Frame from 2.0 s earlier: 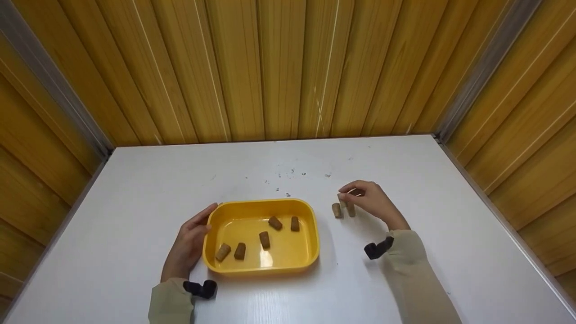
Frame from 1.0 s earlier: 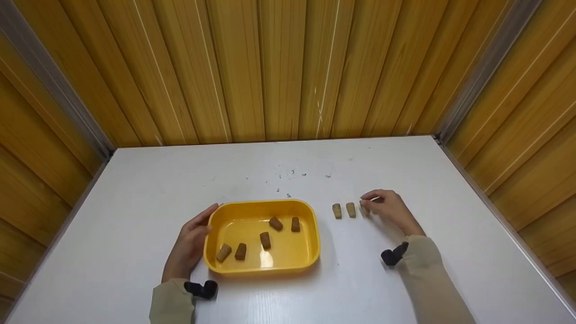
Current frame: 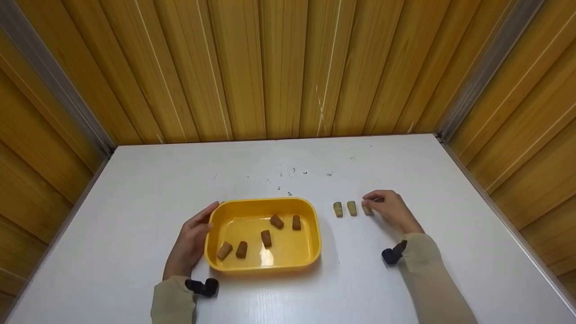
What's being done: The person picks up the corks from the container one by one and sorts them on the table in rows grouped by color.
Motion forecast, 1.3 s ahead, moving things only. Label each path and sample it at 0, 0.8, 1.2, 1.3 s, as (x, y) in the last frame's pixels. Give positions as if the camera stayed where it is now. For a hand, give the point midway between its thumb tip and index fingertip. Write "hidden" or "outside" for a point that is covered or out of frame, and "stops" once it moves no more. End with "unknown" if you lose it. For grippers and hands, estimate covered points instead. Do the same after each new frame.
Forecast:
right hand: (369, 204) (370, 199) (362, 193) (358, 192)

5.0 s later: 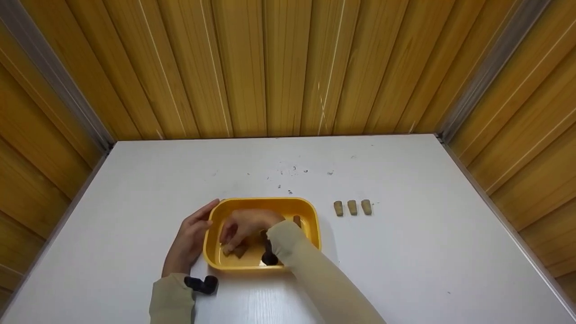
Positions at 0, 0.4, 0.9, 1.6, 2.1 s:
light tan cork: (228, 248) (234, 245) (242, 238) (258, 220) (273, 209)
dark brown cork: (240, 250) (245, 249) (258, 259) stops
right hand: (229, 253) (234, 249) (241, 241) (260, 224) (276, 212)

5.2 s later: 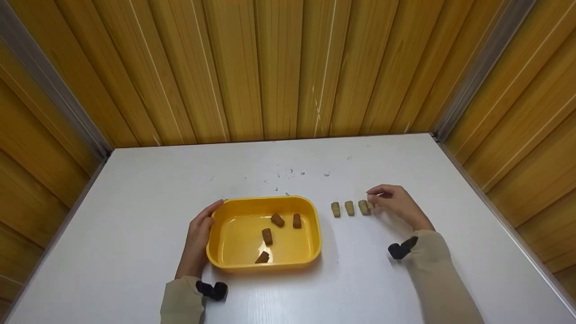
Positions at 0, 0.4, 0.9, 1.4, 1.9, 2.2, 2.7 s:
right hand: (373, 198) (376, 202) (377, 204) (376, 204) (377, 201) (376, 196) (362, 188)

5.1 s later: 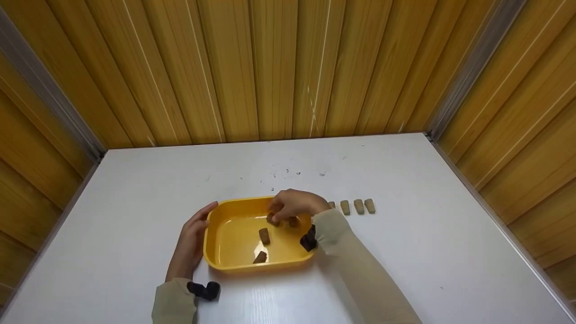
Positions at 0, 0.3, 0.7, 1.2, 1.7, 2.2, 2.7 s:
dark brown cork: (273, 219) (271, 221) (271, 225) (271, 227) (271, 223) (276, 211) (291, 200)
right hand: (275, 220) (275, 224) (274, 228) (275, 230) (276, 225) (281, 214) (297, 204)

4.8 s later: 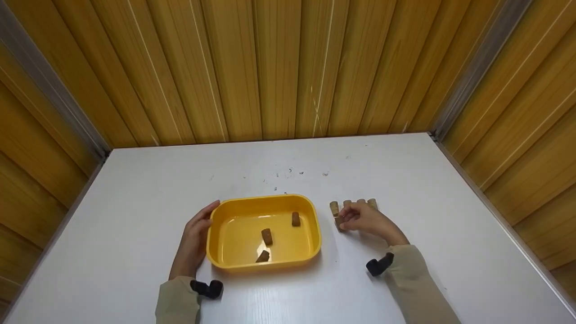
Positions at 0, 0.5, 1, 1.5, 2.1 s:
right hand: (346, 226) (346, 226) (346, 226) (347, 225) (341, 214)

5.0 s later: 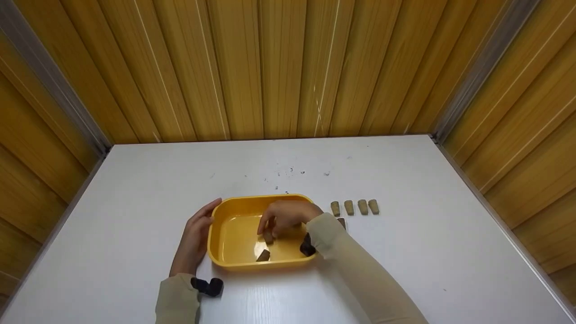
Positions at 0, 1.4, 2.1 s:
dark brown cork: (268, 237) (269, 232) (276, 211)
right hand: (272, 237) (275, 233) (282, 215)

